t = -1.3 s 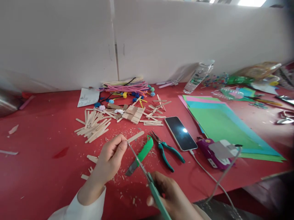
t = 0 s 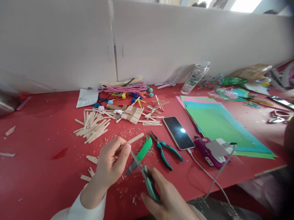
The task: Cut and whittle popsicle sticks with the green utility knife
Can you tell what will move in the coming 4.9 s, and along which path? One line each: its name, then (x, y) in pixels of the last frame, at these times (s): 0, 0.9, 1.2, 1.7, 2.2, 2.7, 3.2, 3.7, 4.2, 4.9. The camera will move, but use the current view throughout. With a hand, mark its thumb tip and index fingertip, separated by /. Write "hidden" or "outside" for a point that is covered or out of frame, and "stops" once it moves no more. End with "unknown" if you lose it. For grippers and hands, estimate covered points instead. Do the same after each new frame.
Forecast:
grey-green handled scissors: (146, 174) (148, 174) (151, 171) (151, 170) (151, 168) (151, 167) (151, 169) (150, 171) (148, 166) (144, 137)
notched wooden popsicle stick: (131, 141) (132, 142) (134, 144) (135, 143) (134, 141) (132, 139) (134, 141) (135, 144) (130, 138) (120, 127)
left hand: (128, 146)/(125, 156) (137, 151)/(133, 155) (139, 152)/(135, 156) (137, 150)/(127, 163) (128, 144)/(127, 158) (127, 142)/(124, 156) (129, 144)/(122, 158) (130, 147)/(123, 161) (125, 141)/(118, 155) (119, 133)/(122, 132)
right hand: (145, 197)/(141, 177) (156, 195)/(147, 185) (155, 186)/(147, 174) (147, 175)/(149, 179) (147, 172)/(153, 180) (150, 173)/(151, 177) (153, 177)/(152, 181) (151, 179)/(152, 185) (149, 173)/(152, 179) (148, 144)/(153, 139)

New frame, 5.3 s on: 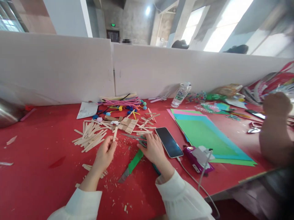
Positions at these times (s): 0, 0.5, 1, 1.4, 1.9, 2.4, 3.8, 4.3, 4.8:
green utility knife: (133, 165) (133, 165) (133, 165) (131, 166) (144, 178) (144, 185) (143, 185) stops
notched wooden popsicle stick: (115, 135) (125, 142) (125, 148) (116, 145) (123, 157) (132, 165) stops
left hand: (117, 141)/(117, 141) (125, 143)/(122, 150) (122, 148)/(119, 152) (114, 149)/(112, 149) (119, 158)/(119, 162) (124, 168)/(124, 174) stops
right hand: (140, 142)/(143, 137) (131, 142)/(126, 138) (129, 145)/(128, 148) (137, 166)/(133, 162) (143, 170)/(138, 160) (145, 191)/(139, 175) (147, 193)/(141, 176) stops

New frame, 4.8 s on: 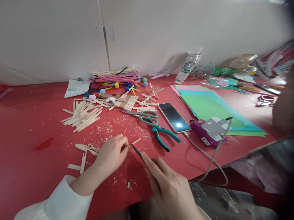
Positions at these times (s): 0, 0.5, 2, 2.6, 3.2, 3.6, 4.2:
green utility knife: (146, 162) (142, 160) (151, 120) (140, 114) (139, 114) (140, 114) (132, 124)
notched wooden popsicle stick: (132, 144) (132, 144) (128, 129) (124, 129) (130, 135) (130, 136) (111, 120)
left hand: (125, 146)/(124, 151) (125, 145)/(124, 151) (123, 133)/(120, 136) (120, 131)/(121, 130) (131, 144)/(126, 149) (132, 141)/(128, 146) (114, 125)/(112, 129)
right hand: (151, 169)/(142, 154) (153, 173)/(141, 155) (144, 127)/(144, 119) (131, 122)/(136, 120) (131, 123)/(134, 120) (132, 122)/(135, 120) (133, 133)/(124, 118)

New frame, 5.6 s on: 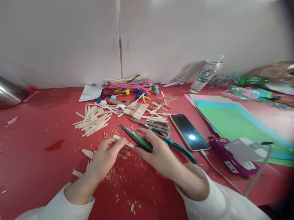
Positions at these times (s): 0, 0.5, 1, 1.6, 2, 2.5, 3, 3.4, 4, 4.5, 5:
green utility knife: (139, 140) (147, 134) (159, 134) (168, 160) (170, 173) (166, 175) (167, 174) (163, 180) (168, 153) (170, 171) (163, 178)
notched wooden popsicle stick: (124, 142) (130, 156) (132, 158) (136, 162) (135, 162) (136, 162) (136, 162) (136, 161) (136, 163) (136, 162) (133, 157)
left hand: (128, 137)/(127, 146) (125, 146)/(122, 146) (131, 178)/(132, 157) (125, 203)/(138, 166) stops
right hand: (136, 147)/(135, 131) (146, 142)/(141, 121) (146, 137)/(147, 131) (138, 152)/(133, 153) (141, 158)/(135, 160) (139, 161)/(133, 163) (140, 160)/(133, 162) (139, 162)/(132, 166) (137, 154)/(136, 157) (138, 159)/(135, 162) (136, 162)/(132, 166)

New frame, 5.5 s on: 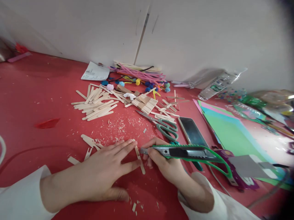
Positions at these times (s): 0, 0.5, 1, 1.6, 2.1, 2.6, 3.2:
green utility knife: (186, 154) (187, 183) (185, 184) (173, 190) (184, 157) (171, 191) (187, 164)
notched wooden popsicle stick: (140, 159) (139, 158) (139, 158) (138, 154) (139, 158) (138, 153) (140, 159)
right hand: (147, 149)/(144, 150) (145, 158)/(140, 159) (145, 158)/(140, 160) (146, 160)/(138, 163) (148, 150)/(144, 152) (145, 161)/(138, 166) (147, 151)/(143, 153)

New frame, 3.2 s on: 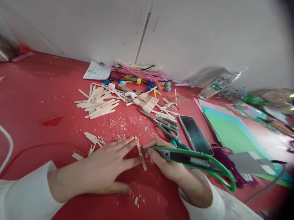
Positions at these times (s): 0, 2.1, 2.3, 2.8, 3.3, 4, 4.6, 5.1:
green utility knife: (187, 160) hidden (185, 168) (185, 166) (186, 165) (189, 155) (181, 155) (184, 157)
notched wooden popsicle stick: (141, 156) (141, 157) (140, 157) (141, 156) (141, 156) (140, 155) (136, 151) (137, 155)
left hand: (128, 192)/(143, 159) (128, 191)/(140, 162) (129, 192)/(140, 162) (128, 192)/(140, 162) (128, 191)/(140, 162) (129, 190)/(143, 159) (135, 173)/(136, 148) (133, 158)/(131, 158)

